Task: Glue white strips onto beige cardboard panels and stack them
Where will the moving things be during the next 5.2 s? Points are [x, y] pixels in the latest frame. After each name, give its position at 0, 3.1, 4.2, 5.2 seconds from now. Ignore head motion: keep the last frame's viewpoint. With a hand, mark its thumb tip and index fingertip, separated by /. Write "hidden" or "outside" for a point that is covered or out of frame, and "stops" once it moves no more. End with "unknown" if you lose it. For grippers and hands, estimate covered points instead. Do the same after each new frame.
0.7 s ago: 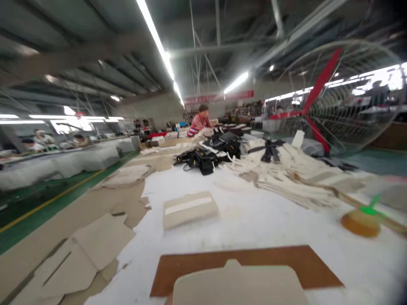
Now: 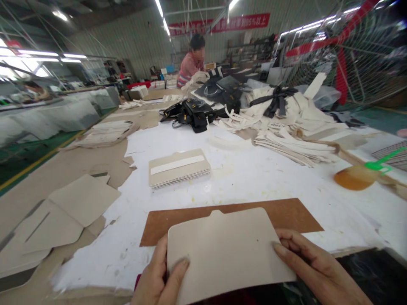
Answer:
beige cardboard panel with tab: [228, 254] [220, 238] stops
glue bottle with green nozzle: [357, 176] hidden [310, 240] [298, 241]

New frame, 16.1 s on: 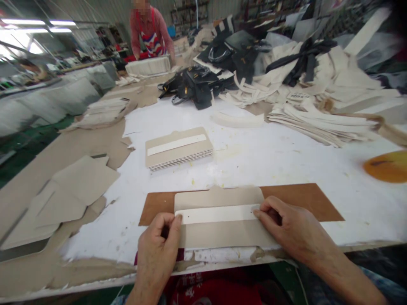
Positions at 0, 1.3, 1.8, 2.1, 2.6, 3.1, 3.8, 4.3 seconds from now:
beige cardboard panel with tab: [223, 217] [223, 217] [223, 217] [223, 217] [223, 217] [223, 217] [219, 226] hidden
left hand: [178, 217]/[176, 231] [176, 219]/[178, 230] [177, 219]/[178, 230] [176, 220]/[176, 223] [195, 238]/[199, 217] [217, 257]/[197, 217] [166, 244]/[161, 220] unknown

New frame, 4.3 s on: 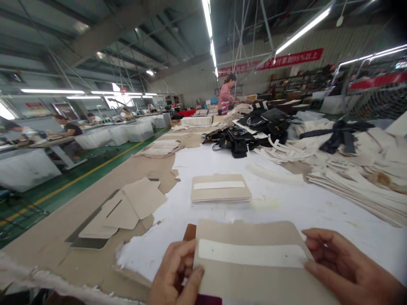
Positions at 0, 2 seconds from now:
beige cardboard panel with tab: [144, 197] [232, 272]

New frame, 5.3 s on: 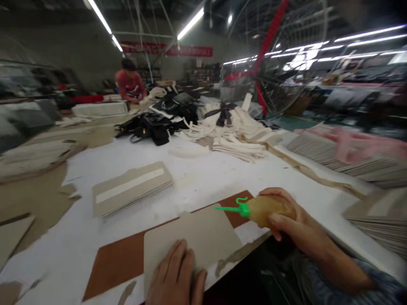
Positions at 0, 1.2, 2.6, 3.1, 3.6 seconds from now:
glue bottle with green nozzle: [267, 211] [258, 228] [258, 234] [248, 226] [196, 243]
left hand: [193, 272]/[190, 256] [199, 273]/[192, 254] [200, 272]/[193, 254] [204, 289]/[198, 275] [205, 290]/[198, 277]
right hand: [261, 211]/[259, 194] [251, 231]/[249, 218] [258, 241]/[245, 230] [241, 233]/[240, 215] [193, 247]/[189, 234]

